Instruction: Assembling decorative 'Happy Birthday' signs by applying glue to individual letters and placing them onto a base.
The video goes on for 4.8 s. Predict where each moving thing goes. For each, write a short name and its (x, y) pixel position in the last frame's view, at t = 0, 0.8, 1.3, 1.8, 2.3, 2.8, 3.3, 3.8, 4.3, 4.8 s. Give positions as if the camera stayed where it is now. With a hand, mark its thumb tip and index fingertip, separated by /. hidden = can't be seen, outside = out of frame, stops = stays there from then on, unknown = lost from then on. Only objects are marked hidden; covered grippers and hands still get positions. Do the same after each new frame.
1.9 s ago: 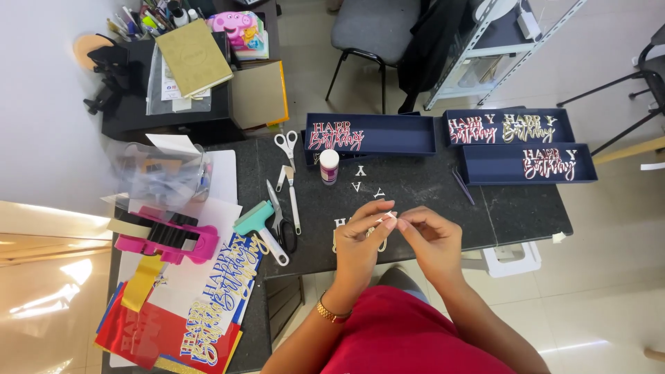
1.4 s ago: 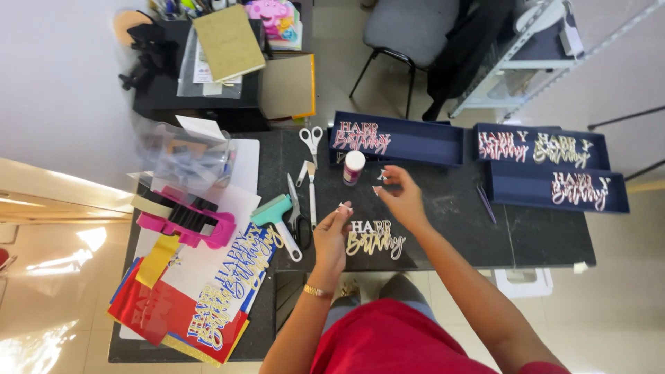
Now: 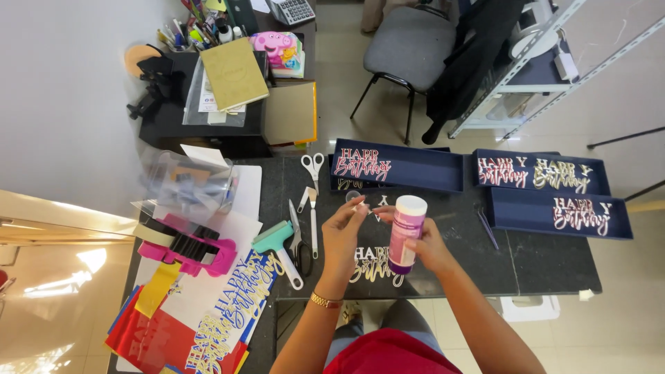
small gold and white letter H: (362, 208) (418, 245) (421, 258) (470, 316) (495, 340) (493, 337) stops
purple and pink glue bottle: (405, 235) (469, 281) (484, 300) outside outside outside outside outside outside outside
left hand: (368, 208)/(370, 210) (419, 263)/(430, 229) (426, 277)/(434, 247) (477, 338)/(480, 305) (500, 368)/(500, 328) (499, 368)/(497, 326) stops
right hand: (406, 245)/(380, 217) (468, 285)/(423, 245) (486, 302)/(431, 261) outside/(645, 332) outside/(660, 342) outside/(662, 338) outside/(662, 348) outside/(654, 352) outside/(640, 354) outside/(634, 352)

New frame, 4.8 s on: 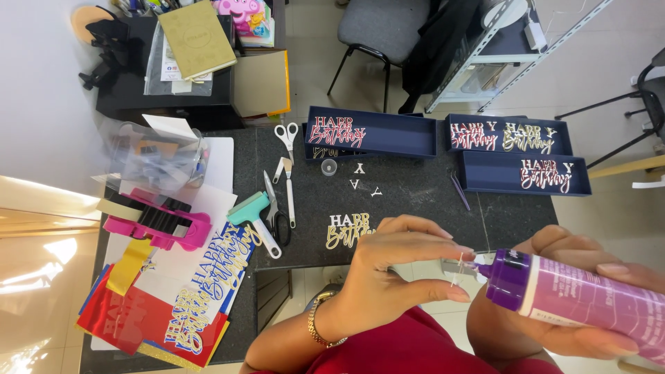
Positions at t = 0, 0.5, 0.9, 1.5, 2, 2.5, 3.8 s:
small gold and white letter H: (458, 270) (452, 265) (450, 265) (447, 281) (443, 280) (446, 278) (308, 235)
purple and pink glue bottle: (577, 297) (576, 299) (573, 298) (572, 318) (571, 319) (567, 314) (434, 135)
left hand: (464, 298)/(464, 260) (461, 295)/(462, 254) (459, 294)/(459, 254) (457, 305)/(454, 266) (456, 304)/(453, 266) (454, 298)/(452, 264) (318, 246)/(309, 225)
right hand: (607, 339)/(592, 267) (610, 348)/(601, 269) (589, 336)/(589, 272) (553, 367)/(585, 283) (551, 369)/(569, 280) (553, 363)/(560, 279) (428, 135)/(431, 136)

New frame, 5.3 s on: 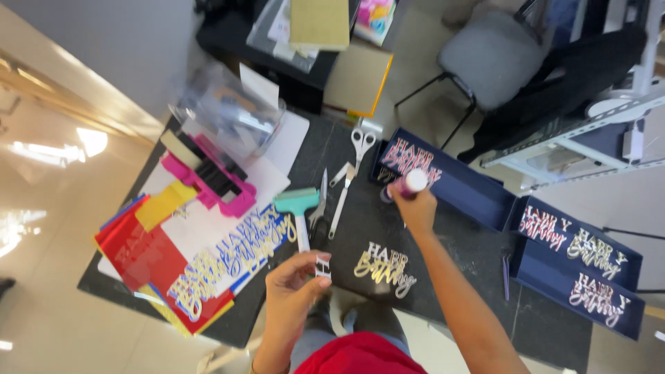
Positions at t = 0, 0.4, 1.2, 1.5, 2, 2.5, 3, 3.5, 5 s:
small gold and white letter H: (323, 268) (326, 264) (392, 324) (455, 370) outside outside outside outside outside
purple tweezers: (506, 276) (506, 276) (506, 276) (506, 277) outside outside outside outside outside
left hand: (331, 275)/(323, 258) (334, 273)/(328, 254) (399, 338)/(393, 313) outside/(461, 358) outside outside outside outside outside
right hand: (391, 188)/(405, 183) (384, 197)/(412, 181) (499, 291)/(511, 288) (498, 281)/(499, 280) (543, 373)/(537, 360) outside outside outside outside

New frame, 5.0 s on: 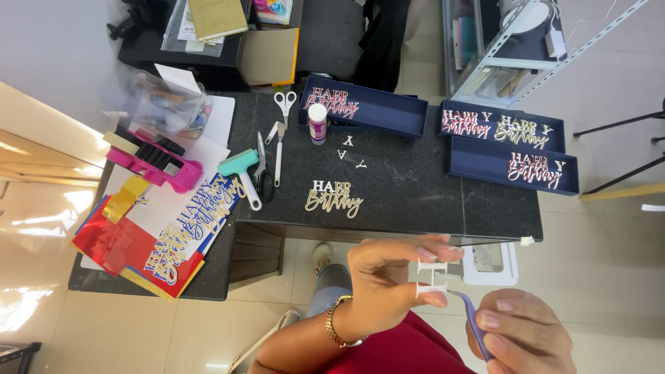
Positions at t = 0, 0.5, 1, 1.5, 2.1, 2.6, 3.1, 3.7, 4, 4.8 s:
small gold and white letter H: (432, 277) (430, 270) (450, 189) (351, 183) (327, 194) (324, 199) (318, 187) (319, 186) (318, 186) (313, 177)
purple tweezers: (475, 325) (472, 319) (505, 219) (385, 198) (345, 213) (346, 214) (344, 212) (344, 211) (343, 211) (349, 207)
left hand: (447, 306)/(433, 262) (441, 295)/(429, 252) (359, 210)/(363, 194) (311, 206)/(316, 196) (310, 197)/(309, 188) (309, 198)/(310, 185) stops
right hand: (491, 360)/(491, 337) (492, 352)/(486, 329) (497, 219)/(505, 215) (378, 202)/(384, 202) (341, 214)/(345, 216) (343, 216)/(348, 217) (340, 214)/(345, 215) (340, 212)/(345, 213) (340, 213)/(345, 214) (349, 208)/(352, 209)

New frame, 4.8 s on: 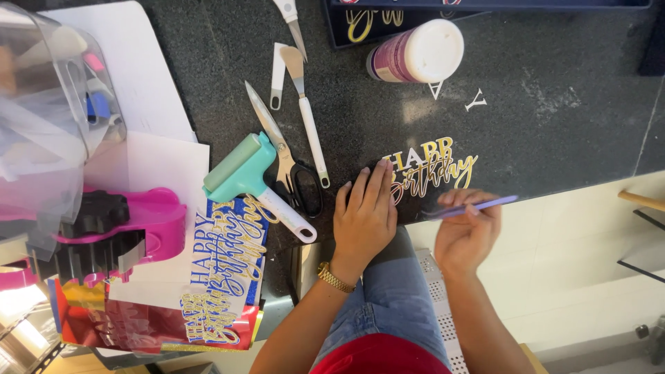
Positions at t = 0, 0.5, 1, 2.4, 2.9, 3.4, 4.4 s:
purple tweezers: (473, 208) (407, 194) (405, 195) (410, 198) (409, 184) (453, 190) (518, 190)
left hand: (389, 195)/(391, 164) (389, 195)/(391, 163) (388, 196)/(391, 163) (386, 191)/(396, 168) (387, 192)/(396, 168) (391, 194)/(401, 170) (465, 210)/(451, 161)
right hand: (466, 201)/(469, 200) (409, 177)/(401, 165) (408, 177)/(401, 166) (407, 182)/(403, 172) (411, 178)/(403, 159) (449, 177)/(451, 155) (498, 191)/(501, 183)

